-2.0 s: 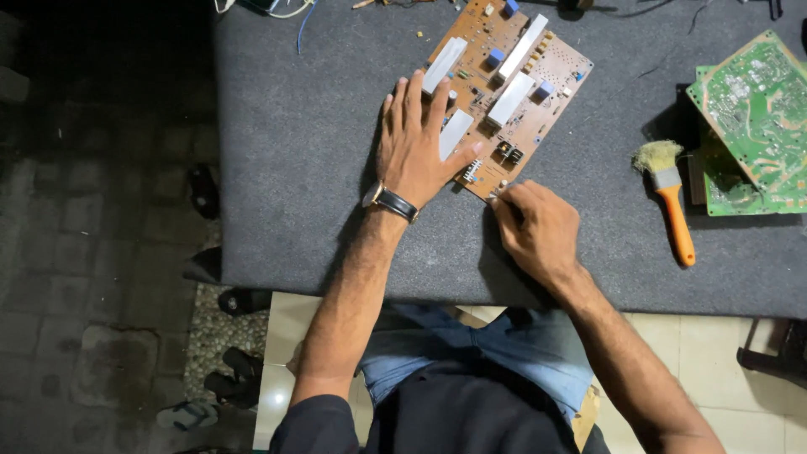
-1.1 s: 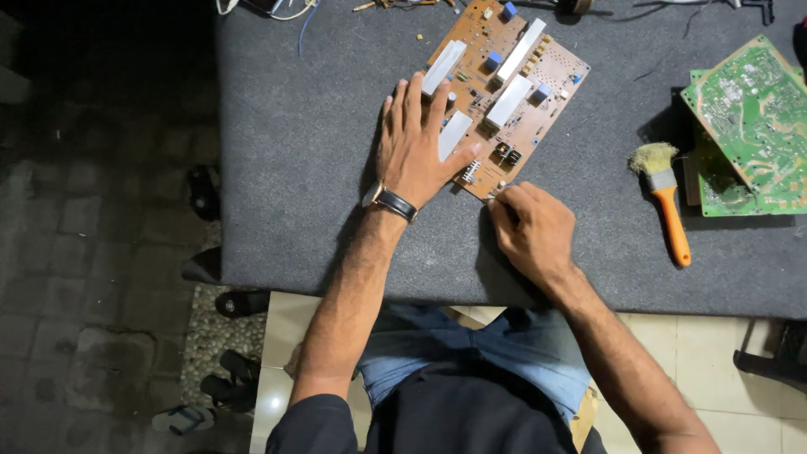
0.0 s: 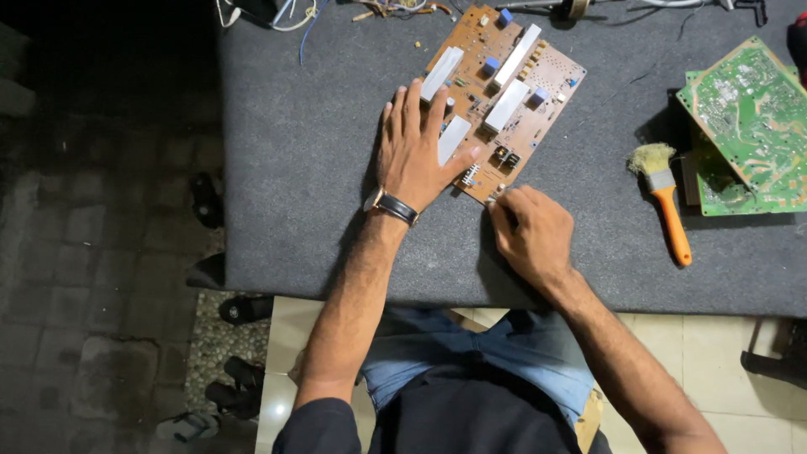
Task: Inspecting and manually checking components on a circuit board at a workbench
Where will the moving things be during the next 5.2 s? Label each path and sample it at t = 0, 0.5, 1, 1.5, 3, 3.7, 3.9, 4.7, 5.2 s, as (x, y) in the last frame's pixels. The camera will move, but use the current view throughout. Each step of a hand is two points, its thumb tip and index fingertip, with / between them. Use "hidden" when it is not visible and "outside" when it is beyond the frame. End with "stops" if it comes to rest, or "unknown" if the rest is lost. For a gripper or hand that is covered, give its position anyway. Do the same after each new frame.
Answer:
small thin metal pin tool: (493, 199) (495, 202) (493, 203) (492, 201) hidden (541, 182) (537, 182) (515, 191) (513, 188)
left hand: (478, 154)/(442, 90) (479, 154)/(442, 88) (478, 154)/(444, 91) (479, 154)/(443, 89) (477, 154)/(442, 90) (496, 203)/(471, 121) (485, 193)/(464, 124) stops
right hand: (494, 204)/(506, 216) (496, 205)/(509, 218) (493, 206)/(507, 219) (495, 206)/(507, 219) (490, 206)/(503, 217) (545, 191)/(539, 192) (540, 192)/(536, 195) (526, 197)/(520, 198) (519, 194)/(522, 191)

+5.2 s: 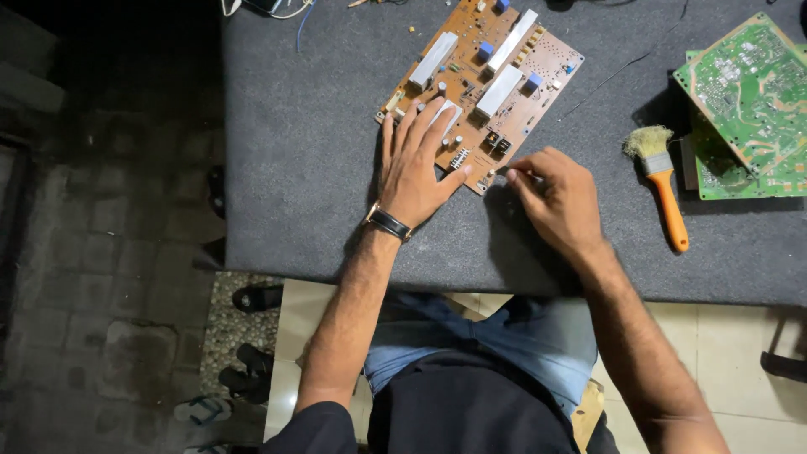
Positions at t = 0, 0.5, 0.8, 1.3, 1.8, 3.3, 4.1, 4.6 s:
right hand: (509, 175)/(513, 172) (502, 178)/(508, 178) (501, 182)/(507, 184) (501, 182)/(508, 185) (501, 181)/(508, 186) stops

